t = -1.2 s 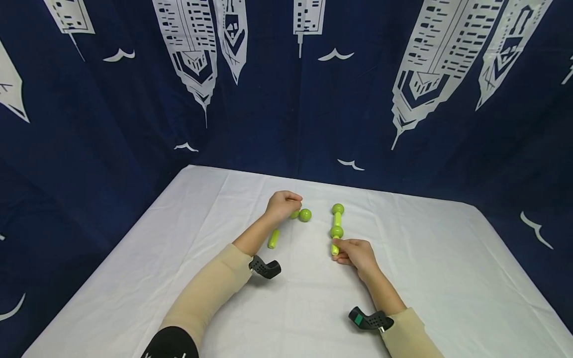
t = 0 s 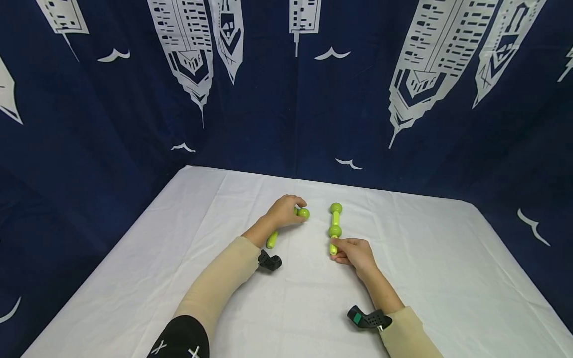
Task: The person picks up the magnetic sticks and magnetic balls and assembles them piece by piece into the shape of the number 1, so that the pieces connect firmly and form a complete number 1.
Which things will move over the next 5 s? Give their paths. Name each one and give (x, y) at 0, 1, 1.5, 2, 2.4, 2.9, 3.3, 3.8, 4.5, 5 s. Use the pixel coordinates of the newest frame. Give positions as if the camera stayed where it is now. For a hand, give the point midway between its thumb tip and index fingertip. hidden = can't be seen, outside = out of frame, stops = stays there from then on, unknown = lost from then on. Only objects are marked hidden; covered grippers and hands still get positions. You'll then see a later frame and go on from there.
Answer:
green magnetic ball: (304, 214) (304, 214) (304, 212) (308, 213) (312, 220) (314, 232) (315, 238) (317, 249) (327, 261) (329, 259)
left hand: (312, 212) (312, 214) (312, 212) (316, 214) (319, 221) (322, 233) (323, 242) (326, 252) (335, 264) (337, 263)

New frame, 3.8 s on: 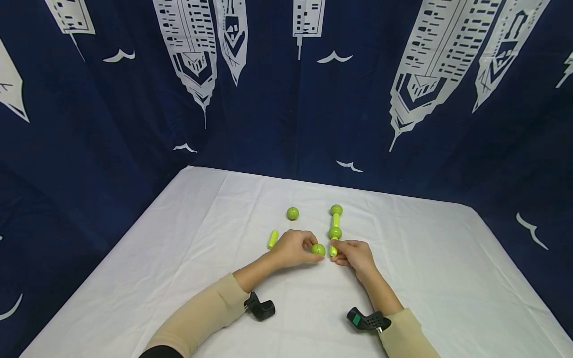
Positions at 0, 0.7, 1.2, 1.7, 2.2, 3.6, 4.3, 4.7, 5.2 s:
green magnetic ball-and-stick chain: (335, 232) (336, 231) (335, 231) (335, 231) (335, 232) (335, 227) (335, 221) stops
green magnetic ball: (318, 250) (328, 261) (330, 260) (331, 259) (330, 258) (330, 251) (331, 245) stops
left hand: (326, 253) (336, 265) (338, 264) (338, 262) (338, 262) (337, 255) (340, 248) (341, 246) (332, 245)

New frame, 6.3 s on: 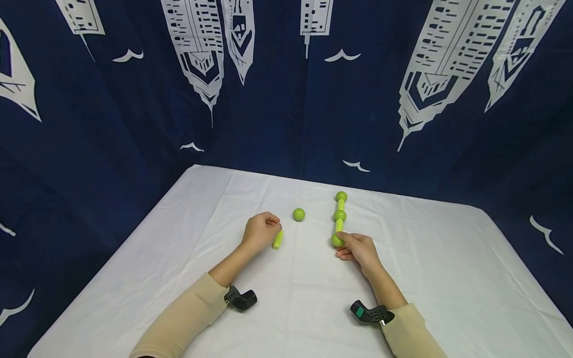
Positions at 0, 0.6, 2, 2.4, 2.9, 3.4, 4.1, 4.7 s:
lime green magnetic stick: (278, 239) (279, 238) (289, 245) (301, 247) (315, 249) (325, 252) (335, 257) (336, 258)
left hand: (286, 225) (288, 235) (298, 242) (309, 244) (323, 245) (334, 249) (342, 254) (343, 255)

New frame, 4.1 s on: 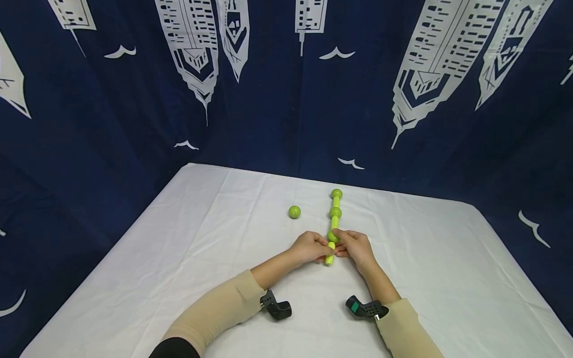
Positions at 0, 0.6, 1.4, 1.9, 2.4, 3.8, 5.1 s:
left hand: (337, 250) (338, 251) (339, 250) (339, 250) (338, 249) (339, 248) (319, 231)
right hand: (340, 233) (340, 234) (340, 233) (340, 233) (339, 233) (338, 246) (336, 244)

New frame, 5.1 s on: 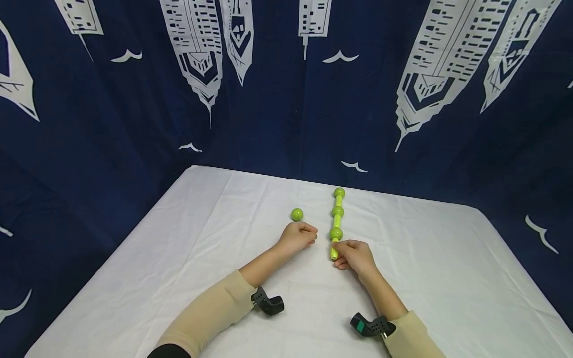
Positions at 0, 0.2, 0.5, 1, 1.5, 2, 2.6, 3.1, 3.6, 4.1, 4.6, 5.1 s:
green magnetic ball: (297, 215) (297, 215) (297, 215) (297, 215) (297, 215) (297, 215) (301, 224) (312, 244) (321, 259) (326, 263) (330, 263) (332, 263)
left hand: (322, 234) (309, 222) (296, 213) (302, 215) (305, 214) (305, 215) (309, 224) (321, 246) (330, 261) (335, 266) stops

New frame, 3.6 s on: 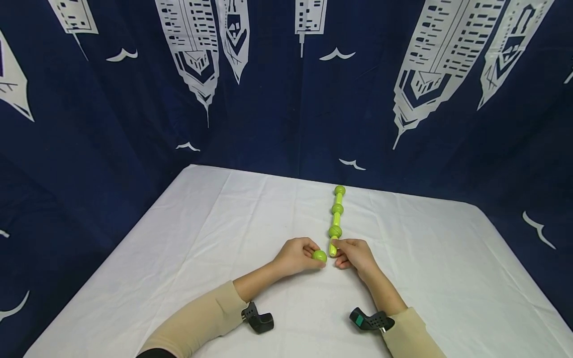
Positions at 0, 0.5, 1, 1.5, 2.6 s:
green magnetic ball: (320, 258) (324, 261) (328, 261) stops

